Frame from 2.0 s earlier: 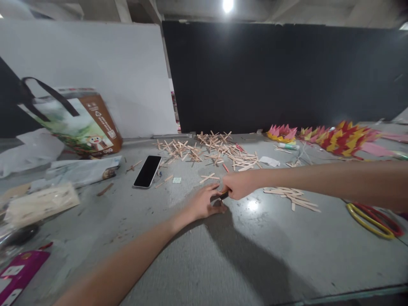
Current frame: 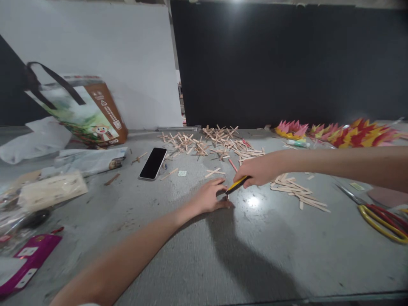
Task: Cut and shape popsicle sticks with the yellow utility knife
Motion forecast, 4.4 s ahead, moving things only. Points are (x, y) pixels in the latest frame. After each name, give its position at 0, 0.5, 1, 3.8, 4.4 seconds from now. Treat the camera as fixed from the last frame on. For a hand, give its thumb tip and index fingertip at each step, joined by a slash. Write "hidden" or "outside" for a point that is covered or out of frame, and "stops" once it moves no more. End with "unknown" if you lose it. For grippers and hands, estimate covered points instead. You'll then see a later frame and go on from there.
yellow utility knife: (238, 184) (234, 185) (233, 186) (226, 183) (226, 183)
left hand: (232, 208)/(229, 194) (232, 207)/(229, 194) (233, 207)/(229, 194) (225, 202)/(220, 191) (234, 202)/(223, 177)
right hand: (247, 187)/(243, 189) (239, 188)/(241, 193) (240, 190)/(241, 194) (233, 188)/(236, 188) (232, 186)/(235, 187)

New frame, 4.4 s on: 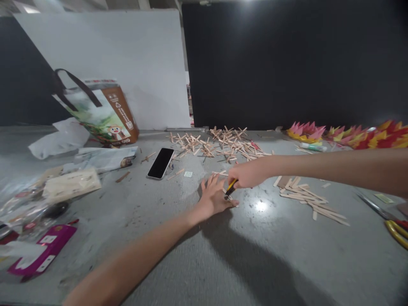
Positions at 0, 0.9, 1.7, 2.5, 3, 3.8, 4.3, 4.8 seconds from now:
yellow utility knife: (231, 186) (234, 186) (243, 187) (256, 198) (248, 200) (245, 200) (246, 202) (249, 199)
wooden popsicle stick: hidden hidden (227, 195) (223, 191) (226, 186) stops
left hand: (239, 207)/(229, 179) (228, 204)/(220, 171) (236, 205)/(227, 189) (231, 202)/(221, 186) (231, 196)/(226, 178) (230, 197)/(228, 178) (230, 194)/(228, 178) (232, 194)/(227, 177)
right hand: (238, 190)/(241, 191) (239, 186)/(243, 192) (246, 191)/(239, 194) (262, 204)/(251, 196) (256, 209)/(247, 196) (252, 213)/(243, 196) (252, 213)/(242, 195) (256, 205)/(246, 195)

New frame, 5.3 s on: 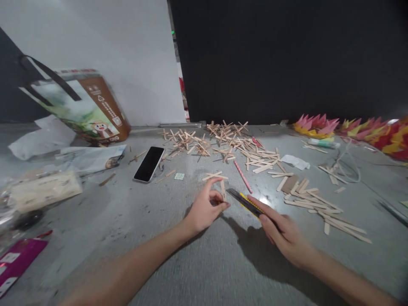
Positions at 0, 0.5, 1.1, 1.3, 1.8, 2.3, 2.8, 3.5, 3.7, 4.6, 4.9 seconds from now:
yellow utility knife: (250, 205) (245, 209) (242, 211) (244, 211) (244, 208) (244, 207) (246, 207) (249, 197) (231, 196) (223, 197) (225, 196)
right hand: (259, 218)/(248, 199) (255, 223)/(244, 203) (251, 227)/(240, 205) (252, 225)/(241, 205) (255, 219)/(243, 203) (256, 216)/(244, 203) (256, 220)/(244, 202) (250, 207)/(244, 197) (233, 190)/(228, 188) (236, 191)/(226, 191) (236, 192)/(227, 193)

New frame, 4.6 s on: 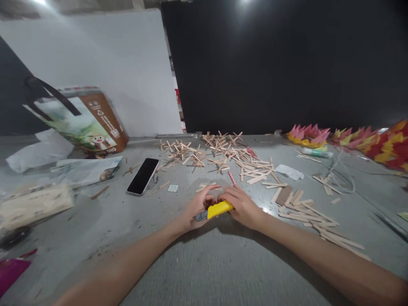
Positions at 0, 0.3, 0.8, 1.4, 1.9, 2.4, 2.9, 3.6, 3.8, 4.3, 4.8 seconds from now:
yellow utility knife: (217, 210) (218, 210) (235, 187) (231, 188) (227, 195) (223, 195) (222, 196) (221, 199) stops
wooden popsicle stick: (217, 196) (217, 196) (224, 204) (204, 189) (199, 185) (201, 184) (201, 184) (203, 185) (202, 184) (201, 185) (200, 188)
left hand: (224, 213)/(221, 189) (222, 213)/(220, 187) (222, 208)/(224, 206) (210, 189)/(202, 194) (207, 186)/(199, 188) (208, 189)/(203, 185) (208, 191)/(203, 184) (205, 194)/(206, 186) (205, 191)/(207, 184) (205, 190)/(206, 176) (204, 195)/(204, 183)
right hand: (230, 204)/(219, 205) (229, 205)/(220, 206) (225, 189)/(231, 194) (229, 191)/(229, 187) (228, 201)/(220, 189) (226, 202)/(218, 189) (226, 202)/(217, 189) (226, 207)/(217, 191) (226, 205)/(218, 190) (225, 202)/(217, 190) (223, 203)/(214, 191)

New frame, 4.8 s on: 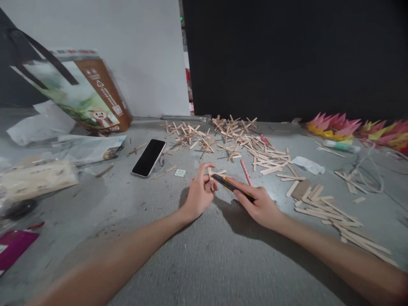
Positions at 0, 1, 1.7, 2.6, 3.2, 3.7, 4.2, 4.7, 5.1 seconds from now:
yellow utility knife: (233, 188) (233, 183) (233, 182) (244, 173) (231, 188) (240, 185) (234, 186) stops
left hand: (214, 182)/(215, 169) (215, 181)/(213, 168) (218, 179)/(213, 167) (224, 180)/(218, 166) (230, 194)/(230, 176) (220, 177)/(216, 173) (220, 177)/(213, 173) (218, 178)/(211, 177) (214, 181)/(212, 180)
right hand: (236, 193)/(226, 179) (236, 187)/(226, 177) (237, 185)/(227, 176) (239, 181)/(236, 176) (230, 191)/(229, 189) (241, 192)/(233, 178) (240, 194)/(230, 179) stops

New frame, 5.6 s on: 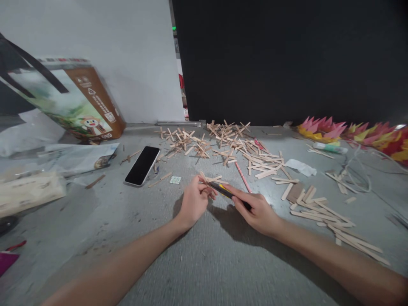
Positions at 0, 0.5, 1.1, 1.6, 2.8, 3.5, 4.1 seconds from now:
wooden popsicle stick: (205, 178) (205, 171) (216, 173) (209, 173) (211, 174) stops
left hand: (212, 187)/(207, 186) (211, 185)/(205, 172) (217, 182)/(219, 185) (212, 179)/(212, 181) (214, 185)/(213, 175) stops

